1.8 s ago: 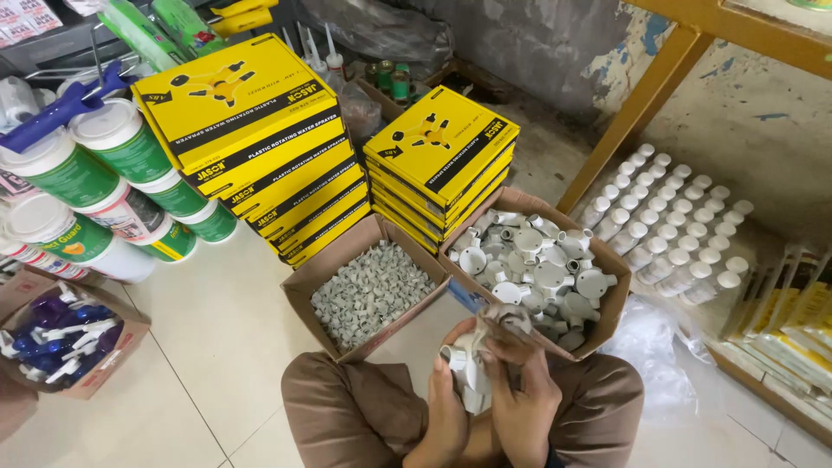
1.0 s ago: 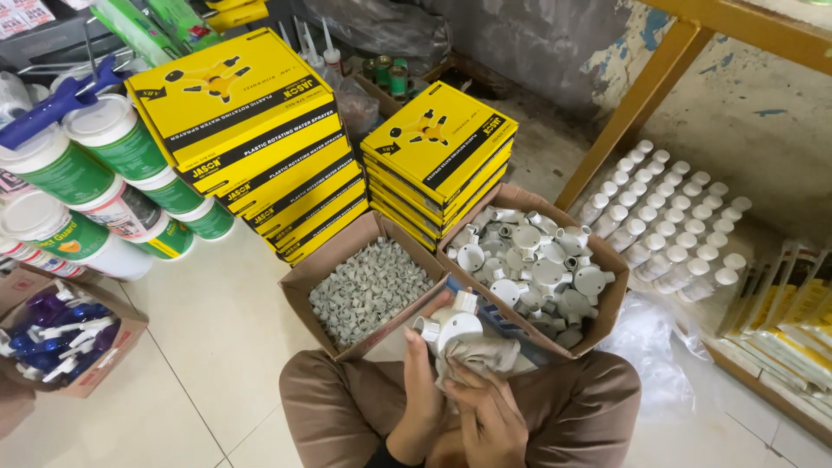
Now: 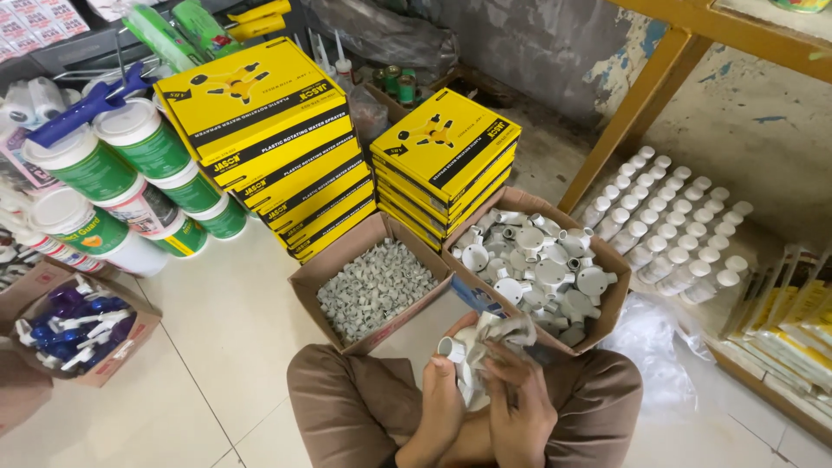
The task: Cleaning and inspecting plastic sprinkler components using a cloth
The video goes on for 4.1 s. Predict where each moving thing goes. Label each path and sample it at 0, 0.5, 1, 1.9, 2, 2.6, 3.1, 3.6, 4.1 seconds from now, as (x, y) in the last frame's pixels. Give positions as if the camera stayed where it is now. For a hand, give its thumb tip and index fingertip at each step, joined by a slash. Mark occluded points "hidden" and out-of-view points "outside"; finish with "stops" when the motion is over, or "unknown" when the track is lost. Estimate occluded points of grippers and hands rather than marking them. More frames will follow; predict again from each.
grey wiping cloth: (501, 335) (508, 405) (512, 419) (494, 322) (502, 316) (534, 302) (536, 299) (542, 294) (566, 301)
round white plastic fitting with spouts: (465, 354) (461, 407) (472, 388) (462, 318) (468, 326) (486, 327) (493, 308) (505, 285) (534, 285)
left hand: (433, 356)/(474, 317) (421, 412)/(465, 363) (428, 387)/(470, 351) (429, 316)/(463, 297) (435, 322)/(475, 304) (459, 317)/(495, 303) (467, 294)/(513, 281) (472, 279)/(509, 270) (496, 270)/(537, 260)
right hand: (488, 367)/(487, 366) (490, 449)/(482, 440) (489, 459)/(468, 462) (479, 357)/(469, 357) (496, 348)/(485, 343) (521, 333)/(514, 327) (516, 329)/(511, 319) (516, 328)/(509, 319) (540, 333)/(532, 324)

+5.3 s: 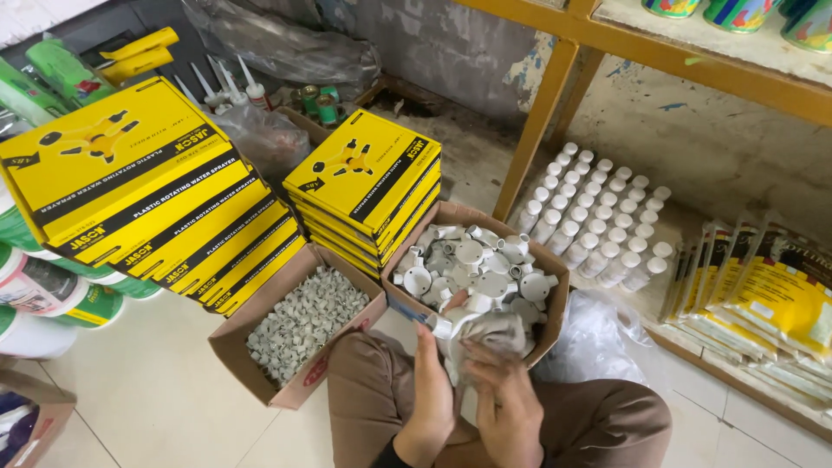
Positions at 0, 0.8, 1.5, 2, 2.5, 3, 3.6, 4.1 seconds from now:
grey wiping cloth: (490, 337) (487, 358) (510, 335) (490, 348) (496, 337) (511, 344) (478, 350) (505, 365)
round white plastic fitting with spouts: (458, 325) (455, 338) (461, 361) (455, 348) (461, 359) (473, 369) (453, 366) (464, 363)
left hand: (416, 324)/(459, 298) (417, 320)/(459, 302) (447, 344)/(475, 328) (458, 352)/(449, 310) (469, 367)/(454, 325) (489, 395)/(496, 398) (454, 361)/(456, 350) (446, 353)/(460, 328)
right hand: (479, 372)/(471, 364) (458, 398)/(453, 400) (479, 374)/(471, 370) (477, 370)/(481, 357) (505, 359)/(506, 357) (509, 337)/(501, 337) (481, 368)/(486, 331) (510, 371)/(501, 353)

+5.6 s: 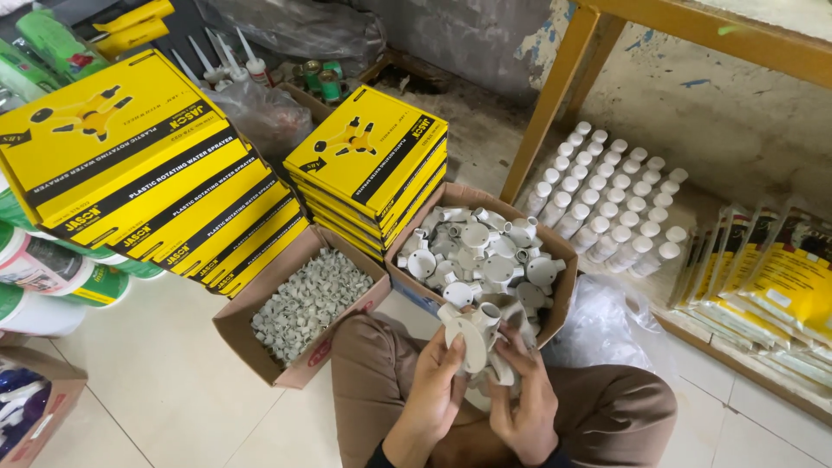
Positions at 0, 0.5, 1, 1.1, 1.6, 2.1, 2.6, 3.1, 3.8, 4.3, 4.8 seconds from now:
grey wiping cloth: (510, 338) (507, 360) (500, 362) (486, 377) (502, 360) (502, 385) (504, 387) (500, 369) (495, 335) (469, 368) (444, 376)
round white plastic fitting with spouts: (469, 338) (472, 330) (474, 350) (467, 347) (473, 361) (472, 348) (469, 349) (467, 354) (452, 344) (438, 341) (430, 340)
left hand: (458, 338)/(475, 314) (453, 330)/(471, 301) (449, 333)/(443, 289) (434, 343)/(454, 299) (473, 374)/(477, 321) (470, 367)/(471, 313) (462, 360)/(472, 324) (453, 358)/(480, 340) (418, 337)/(448, 313) (397, 330)/(433, 313) (415, 349)/(415, 345)
right hand: (499, 372)/(501, 344) (505, 391)/(497, 373) (491, 398)/(493, 366) (481, 397)/(493, 363) (503, 384)/(501, 355) (494, 385)/(500, 358) (493, 373)/(500, 362) (493, 368)/(494, 345) (484, 355)/(483, 328) (454, 370)/(467, 349) (445, 357)/(455, 361)

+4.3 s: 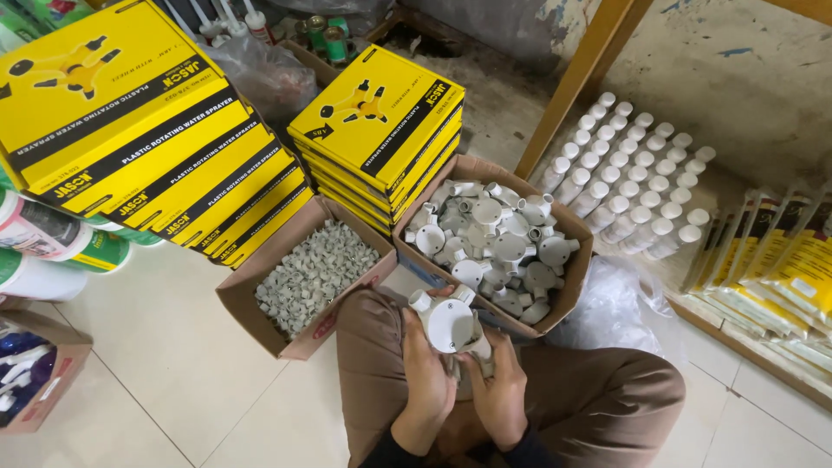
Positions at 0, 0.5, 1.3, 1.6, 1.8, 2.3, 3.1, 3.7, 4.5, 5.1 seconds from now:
grey wiping cloth: (478, 351) (450, 354) (450, 344) (468, 355) (492, 372) (497, 311) (515, 314) (502, 325) (506, 344) (495, 348)
round white plastic fitting with spouts: (449, 324) (436, 318) (421, 303) (422, 299) (420, 299) (416, 305) stops
round white plastic fitting with spouts: hidden hidden hidden hidden hidden (450, 247) (486, 292) (452, 325) (454, 333) (459, 355)
left hand: (406, 311)/(445, 295) (421, 326)/(420, 322) (434, 315)/(420, 301) (434, 319)/(413, 312) (437, 316)/(421, 296) (458, 258)/(456, 249) (478, 284)/(505, 264) (436, 327)/(463, 281) (424, 348)/(427, 280) (445, 367)/(442, 294)
right hand: (463, 353)/(477, 332) (451, 336)/(462, 340) (453, 321)/(457, 317) (474, 334)/(475, 345) (490, 333)/(500, 354) (495, 270)/(490, 266) (526, 264)/(517, 277) (482, 357)/(471, 321) (476, 375)/(480, 339) (495, 336)/(472, 317)

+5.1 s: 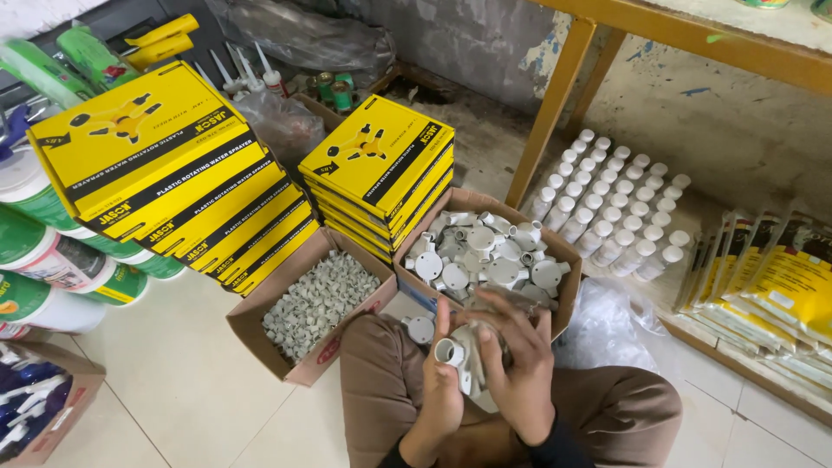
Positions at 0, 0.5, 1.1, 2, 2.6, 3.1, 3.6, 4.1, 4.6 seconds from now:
grey wiping cloth: (484, 341) (527, 357) (514, 377) (499, 362) (507, 364) (537, 337) (505, 339) (521, 335) (494, 367)
round white plastic fitting with spouts: (455, 358) (484, 376) (473, 375) (449, 366) (468, 353) (488, 335) (473, 329) (474, 333) (447, 321)
left hand: (442, 365)/(439, 304) (503, 394)/(472, 296) (459, 367)/(470, 298) (424, 325)/(443, 318) (489, 358)/(474, 337) (485, 394)/(458, 295) (468, 344)/(476, 298) (455, 333)/(470, 293) (418, 327)/(429, 276)
right hand: (483, 328)/(463, 315) (506, 366)/(516, 358) (507, 382)/(495, 364) (497, 364)/(487, 330) (501, 343)/(506, 347) (534, 333)/(532, 322) (509, 366)/(511, 316) (494, 353)/(489, 326) (491, 370)/(513, 350)

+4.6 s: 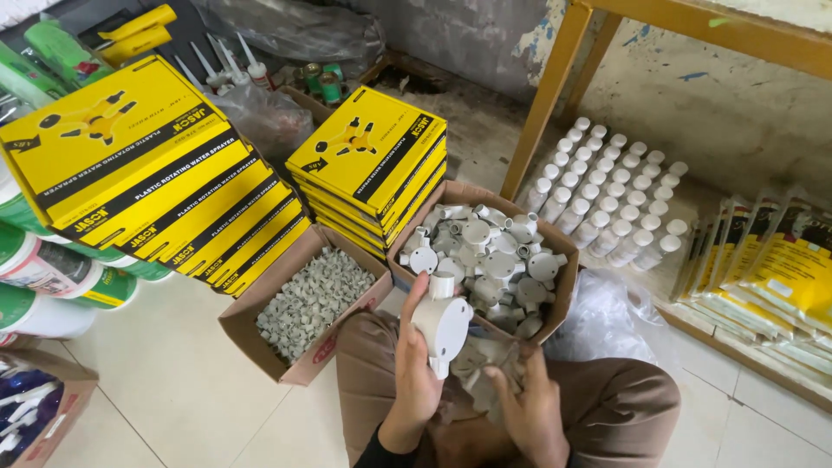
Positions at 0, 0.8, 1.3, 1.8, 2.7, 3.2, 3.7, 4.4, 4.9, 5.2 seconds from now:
grey wiping cloth: (491, 367) (519, 345) (506, 345) (509, 311) (517, 320) (490, 353) (493, 356) (474, 367) (487, 353) (492, 367)
round white plastic fitting with spouts: (442, 325) (471, 341) (463, 333) (457, 346) (467, 367) (447, 343) (459, 330) (440, 334) (443, 343) (461, 338)
left hand: (412, 333)/(423, 278) (435, 350)/(464, 310) (431, 324)/(459, 301) (419, 326)/(459, 314) (465, 363)/(477, 349) (438, 337)/(447, 321) (437, 327)/(442, 292) (395, 334)/(437, 324) (446, 368)/(448, 327) (435, 363)/(457, 326)
right hand: (488, 371)/(510, 349) (506, 369)/(482, 367) (479, 364)/(462, 358) (518, 315)/(507, 297) (531, 311)/(507, 319) (490, 358)/(502, 366) (490, 353)/(500, 333) (450, 371)/(446, 367) (482, 352)/(480, 344) (470, 363)/(470, 354)

